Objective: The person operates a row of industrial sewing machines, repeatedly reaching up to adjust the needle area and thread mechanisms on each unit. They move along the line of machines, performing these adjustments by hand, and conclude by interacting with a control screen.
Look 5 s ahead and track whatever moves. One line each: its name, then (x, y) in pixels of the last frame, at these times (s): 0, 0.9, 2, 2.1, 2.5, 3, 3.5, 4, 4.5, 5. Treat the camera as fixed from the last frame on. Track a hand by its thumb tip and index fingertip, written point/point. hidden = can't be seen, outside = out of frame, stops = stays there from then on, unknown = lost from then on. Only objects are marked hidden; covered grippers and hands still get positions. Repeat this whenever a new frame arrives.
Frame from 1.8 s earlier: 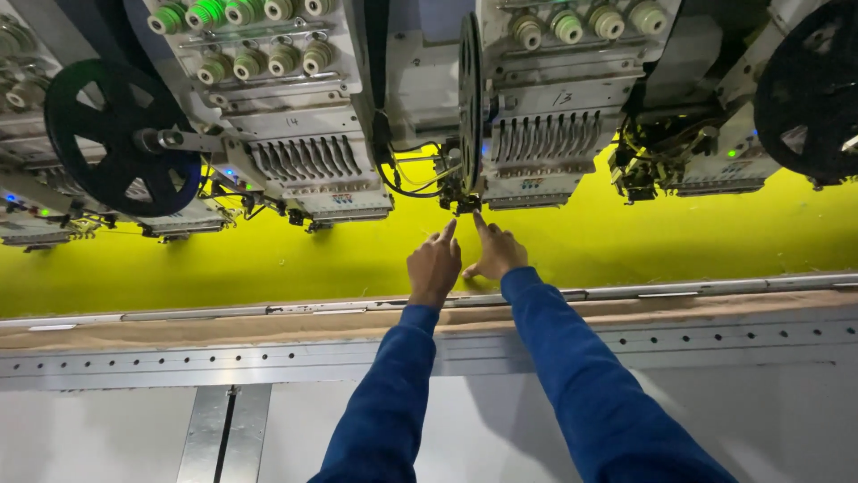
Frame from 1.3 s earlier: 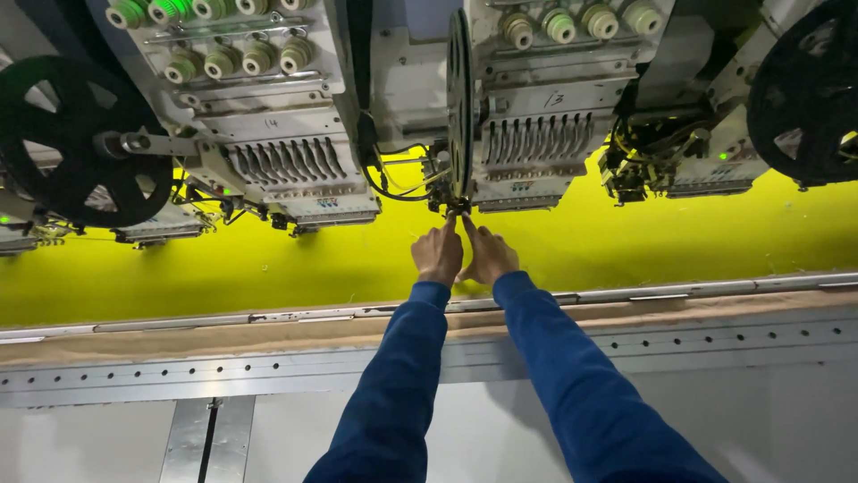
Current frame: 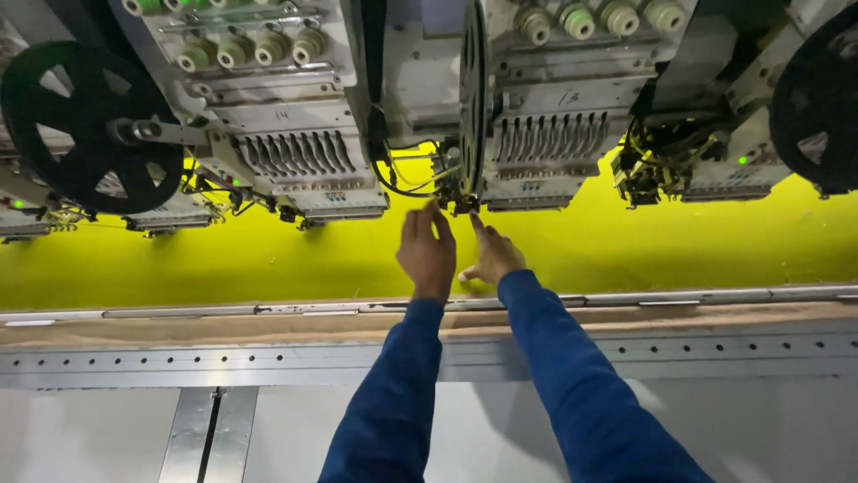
left hand: (432, 210)/(435, 203) (458, 213)/(454, 213) (495, 284)/(494, 275) (517, 290)/(517, 278) (605, 295)/(606, 276) (635, 224)/(636, 215) (631, 168)/(630, 160) (600, 231)/(601, 225) (608, 272)/(607, 245) (730, 300)/(711, 277)
right hand: (461, 276)/(473, 214) (460, 261)/(472, 211) (512, 285)/(523, 263) (536, 290)/(551, 266) (620, 303)/(639, 275) (624, 271)/(639, 238) (603, 243)/(616, 211) (607, 249)/(628, 209) (616, 262)/(625, 230) (763, 285)/(767, 266)

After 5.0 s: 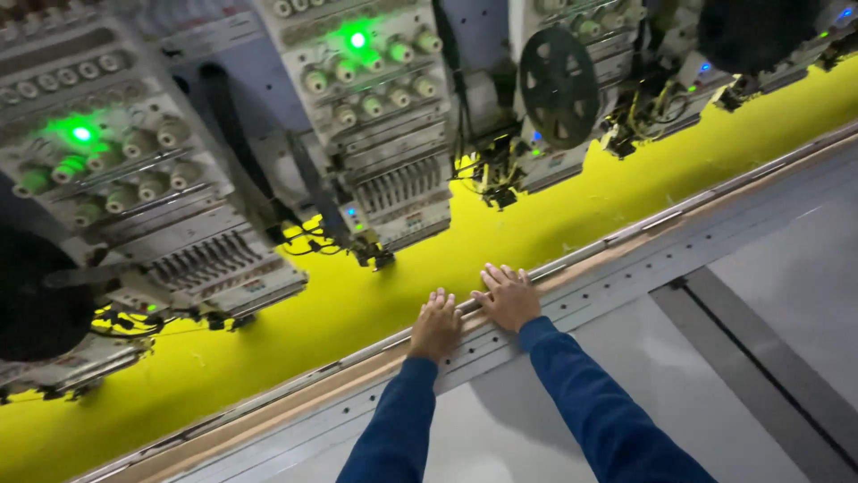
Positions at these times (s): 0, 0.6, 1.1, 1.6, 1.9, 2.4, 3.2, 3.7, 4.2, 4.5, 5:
left hand: (460, 310)/(453, 295) (507, 188)/(502, 180) (513, 173)/(507, 171) (521, 214)/(522, 209) (529, 258)/(522, 246) (515, 229)/(509, 202) (520, 248)/(521, 226) (547, 323)/(538, 297) outside outside unknown
right hand: (470, 292)/(479, 273) (522, 243)/(529, 223) (518, 229)/(521, 203) (518, 231)/(521, 202) (514, 228)/(523, 198) (517, 231)/(519, 199) (526, 240)/(524, 223) (579, 313)/(578, 289) outside outside unknown

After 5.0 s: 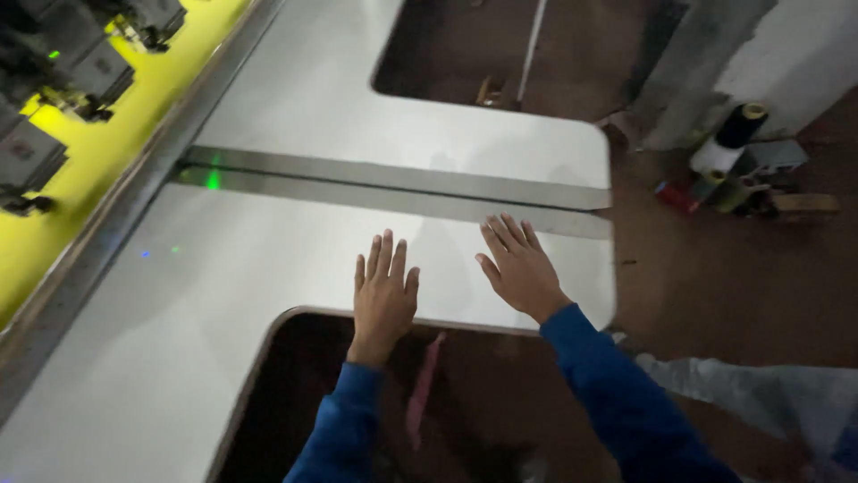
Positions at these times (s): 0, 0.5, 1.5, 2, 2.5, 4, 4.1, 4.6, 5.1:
left hand: (416, 270)/(403, 241) (418, 278)/(412, 258) (359, 307)/(347, 296) (345, 317)/(329, 307) (254, 316)/(234, 313) outside outside outside outside
right hand: (476, 257)/(482, 228) (477, 255)/(476, 225) (396, 271)/(385, 243) (380, 274)/(361, 247) (270, 278)/(248, 260) outside outside outside outside

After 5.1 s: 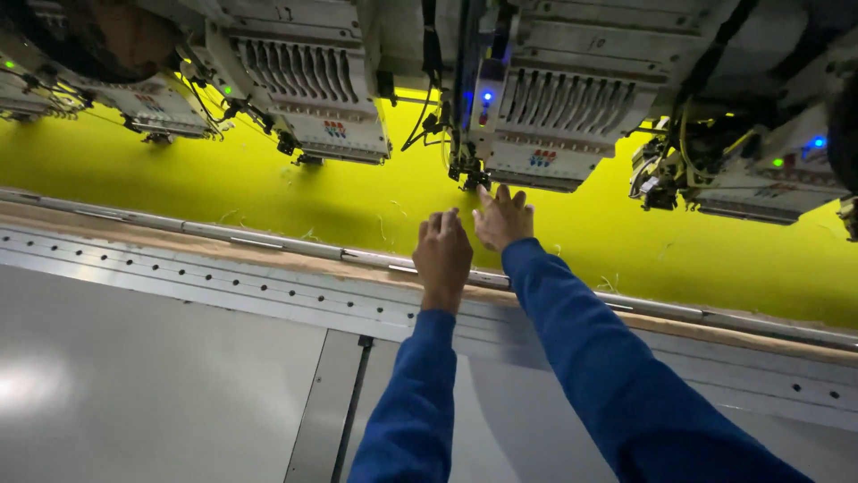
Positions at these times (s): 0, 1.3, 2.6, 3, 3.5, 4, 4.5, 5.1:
left hand: (457, 221)/(456, 212) (679, 189)/(679, 176) (683, 181)/(677, 183) (676, 181)/(672, 180) (658, 283)/(655, 279) (806, 302)/(805, 290) (857, 235)/(852, 222) outside
right hand: (474, 214)/(481, 189) (645, 264)/(667, 221) (635, 259)/(672, 226) (631, 260)/(671, 220) (660, 294)/(670, 264) (763, 311)/(784, 290) (776, 293)/(807, 261) (793, 270)/(822, 236)

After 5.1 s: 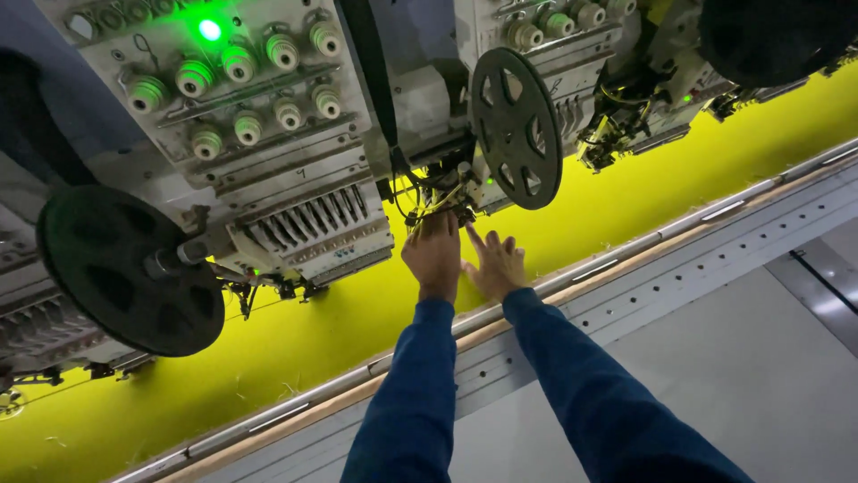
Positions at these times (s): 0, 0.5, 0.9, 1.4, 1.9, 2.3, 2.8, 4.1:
left hand: (448, 210)/(447, 220) (464, 281)/(463, 256) (475, 303)/(470, 272) (523, 301)/(521, 282) (523, 287)/(522, 269) (483, 238)/(475, 218) (481, 202)/(469, 190) (493, 303)/(491, 288)
right hand: (463, 261)/(465, 226) (470, 269)/(474, 233) (475, 283)/(482, 254) (553, 287)/(560, 259) (531, 294)/(543, 265) (492, 287)/(501, 257) (483, 265)/(488, 230) (480, 264)/(492, 232)

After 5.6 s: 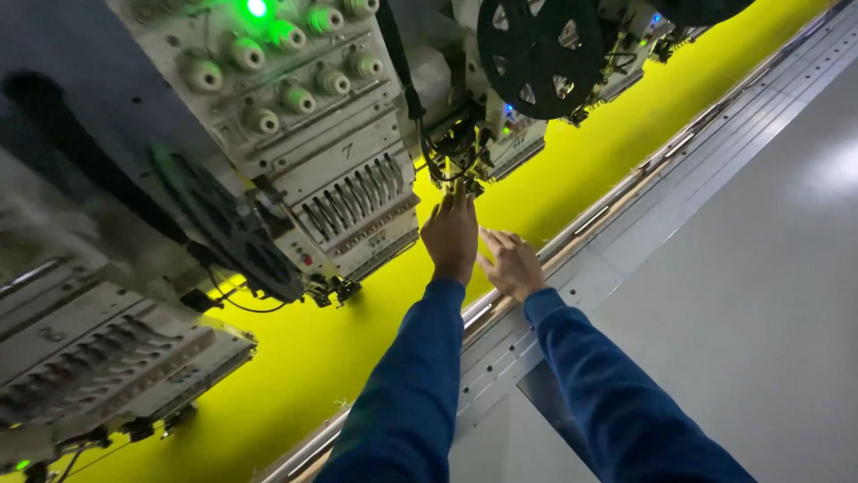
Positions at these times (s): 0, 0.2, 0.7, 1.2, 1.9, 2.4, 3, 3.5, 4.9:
left hand: (470, 194)/(461, 181) (466, 176)/(456, 171) (455, 166)/(453, 171) (454, 252)/(454, 242) unknown
right hand: (476, 256)/(478, 233) (469, 239)/(470, 218) (462, 229)/(467, 217) (460, 235)/(469, 217) unknown

